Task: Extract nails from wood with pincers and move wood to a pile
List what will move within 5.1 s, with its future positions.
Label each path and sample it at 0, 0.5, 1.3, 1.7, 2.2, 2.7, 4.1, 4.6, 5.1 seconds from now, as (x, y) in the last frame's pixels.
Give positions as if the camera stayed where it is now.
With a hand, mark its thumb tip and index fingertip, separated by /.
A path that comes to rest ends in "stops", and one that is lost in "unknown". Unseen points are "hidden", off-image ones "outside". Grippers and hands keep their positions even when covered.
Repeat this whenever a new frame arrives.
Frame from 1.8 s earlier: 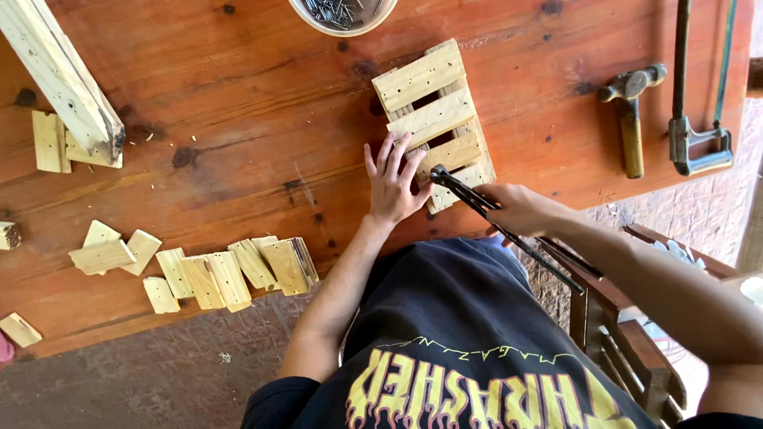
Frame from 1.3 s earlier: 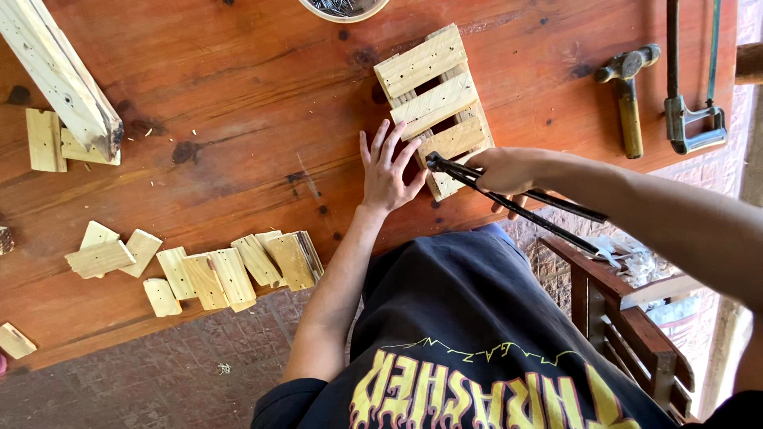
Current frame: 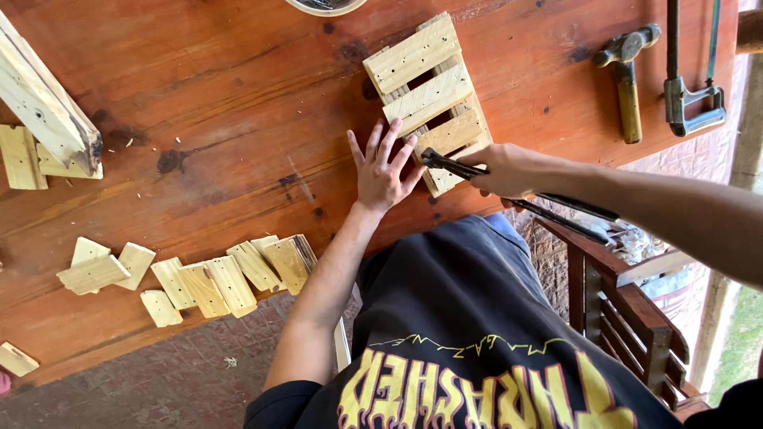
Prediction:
black long-handled pincers: (501, 187) (493, 175) (509, 181) (503, 178) (495, 178) (506, 187) (516, 202) (508, 227) (474, 193)
small metal nail: hidden hidden hidden hidden hidden hidden hidden (451, 188) (383, 97)
left hand: (425, 163)/(416, 138) (426, 161)/(416, 135) (428, 164)/(418, 137) (429, 160)/(426, 131) (427, 165)/(424, 139) (425, 164)/(426, 142) (431, 168)/(433, 141) (454, 187)/(458, 186) (382, 101)/(388, 100)
right hand: (475, 180)/(456, 164) (457, 172)/(447, 169) (486, 177)/(469, 168) (465, 175)/(454, 159) (452, 171)/(457, 178) (476, 181)/(482, 191) (499, 194)/(503, 210) (506, 221)/(495, 232) (461, 173)/(450, 179)

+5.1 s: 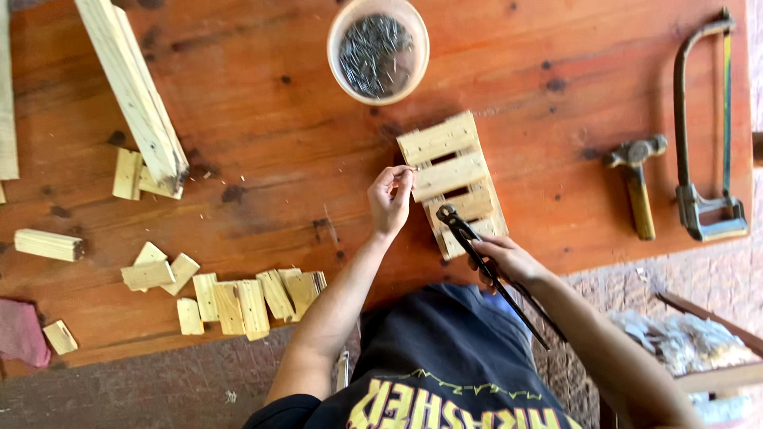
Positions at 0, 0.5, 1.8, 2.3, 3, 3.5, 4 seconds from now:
black long-handled pincers: (485, 262) (472, 245) (548, 216) (545, 181) (553, 194) (551, 168) (549, 199)
left hand: (410, 172)/(415, 172) (392, 114)/(391, 102) (465, 144)/(463, 122) stops
right hand: (475, 242)/(465, 246) (465, 250)/(461, 267) (526, 204)/(517, 189) (511, 175)/(514, 178) (523, 185)/(520, 194) (512, 171)/(516, 177) (522, 190)/(528, 205)

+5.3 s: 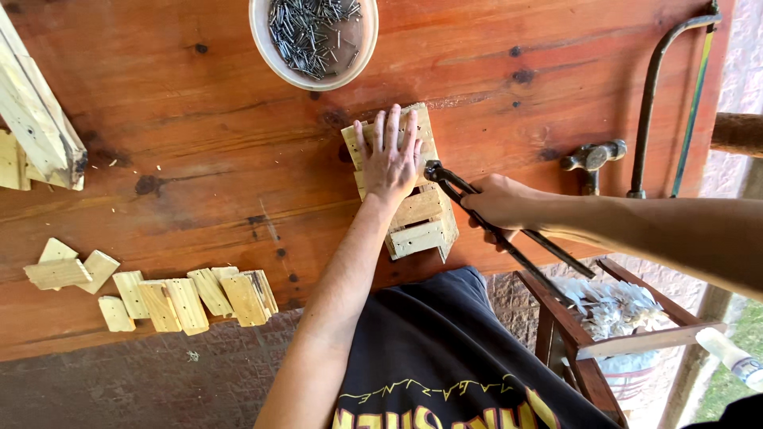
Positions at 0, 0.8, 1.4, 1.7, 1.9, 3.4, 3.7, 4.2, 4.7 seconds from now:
black long-handled pincers: (495, 218) (507, 258) (448, 244) (454, 229) (456, 230) (438, 205) (448, 208) (452, 216) (451, 210)
small metal nail: hidden (447, 196) (392, 191) (308, 57) hidden hidden hidden hidden hidden
left hand: (421, 140)/(415, 112) (422, 193)/(434, 190) (385, 176)/(388, 181) (299, 64)/(307, 61) (315, 83)/(306, 64) (358, 144)/(350, 120) stops
right hand: (467, 204)/(467, 218) (505, 265)/(485, 268) (445, 246)/(426, 252) (456, 222)/(432, 207) (445, 248)/(435, 204) (399, 209)/(409, 205) (417, 205)/(425, 215) (427, 217)/(432, 231) (415, 208)/(424, 219)

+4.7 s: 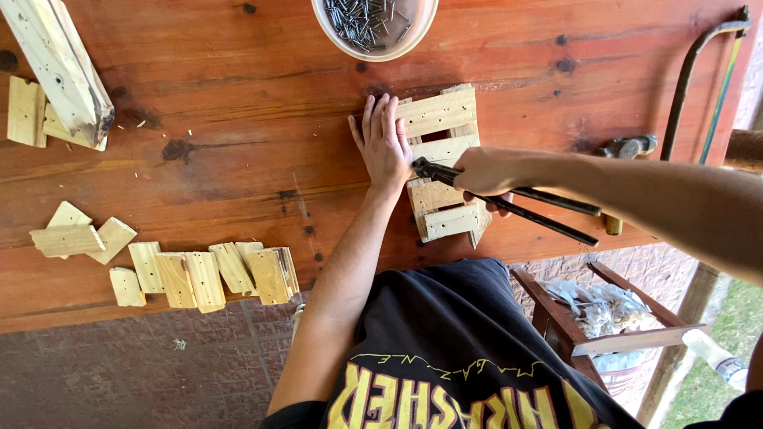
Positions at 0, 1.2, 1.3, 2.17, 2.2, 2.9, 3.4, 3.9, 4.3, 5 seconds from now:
black long-handled pincers: (495, 191) (495, 178) (496, 179) (503, 194) (503, 195) (511, 196) (521, 228) (523, 239) (500, 226) (495, 225)
small metal nail: hidden hidden hidden hidden hidden (416, 161) (448, 182) (454, 178) hidden hidden
left hand: (401, 119)/(396, 98) (399, 117)/(395, 96) (400, 118)/(396, 97) (400, 118)/(395, 98) (401, 118)/(395, 98) (392, 127)/(389, 106) (449, 187)/(452, 179) (448, 172)/(448, 174) (373, 46)/(384, 50) (422, 175)/(420, 151)
right hand: (458, 188)/(465, 200) (449, 178)/(457, 183) (456, 177)/(463, 189) (467, 187)/(475, 200) (469, 185)/(478, 199) (490, 196)/(490, 207) (516, 233)/(507, 241) (517, 236)/(489, 224) (496, 218)/(472, 202) (493, 218)/(477, 203)

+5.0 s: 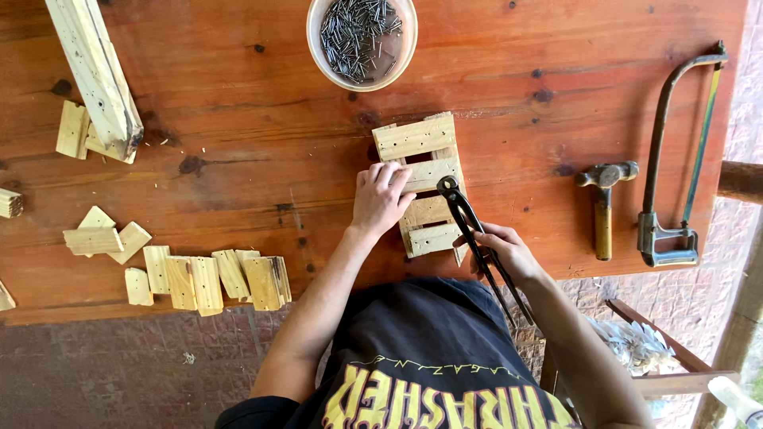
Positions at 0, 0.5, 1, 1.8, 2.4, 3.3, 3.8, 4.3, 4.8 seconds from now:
black long-handled pincers: (479, 242) (506, 208) (512, 177) (521, 181) (503, 190) (536, 236) (459, 208) (452, 208) (465, 195)
small metal nail: hidden hidden hidden hidden hidden (451, 160) (387, 135) hidden hidden
left hand: (412, 194)/(410, 172) (429, 124)/(436, 114) (439, 118)/(433, 115) (434, 124)/(431, 117) (435, 124)/(433, 117) (426, 112)/(437, 107) (380, 123)/(387, 132) (356, 107)/(359, 96) (404, 158)/(379, 126)
right hand: (477, 235)/(464, 221) (497, 209)/(483, 179) (491, 169)/(480, 154) (495, 166)/(483, 155) (481, 175)/(474, 166) (518, 243)/(500, 201) (449, 218)/(425, 181) (443, 215)/(428, 187) (455, 197)/(448, 173)

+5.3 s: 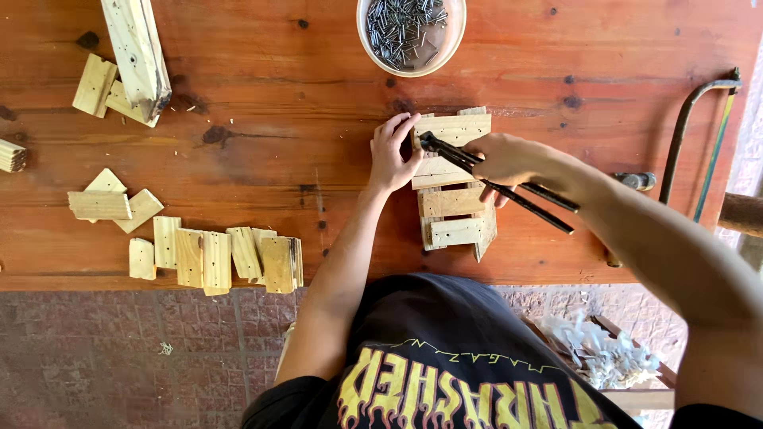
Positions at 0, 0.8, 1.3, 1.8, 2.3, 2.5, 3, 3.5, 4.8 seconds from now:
black long-handled pincers: (489, 173) (481, 145) (468, 150) (483, 151) (485, 151) (485, 152) (481, 155) (474, 152) (494, 160)
right hand: (477, 173)/(462, 161) (446, 142)/(455, 146) (443, 131)/(452, 134) (463, 156)/(448, 147) (457, 149)/(472, 149) (461, 143)/(479, 150) (453, 146)/(471, 162) (442, 143)/(455, 158) (457, 155)/(481, 169)

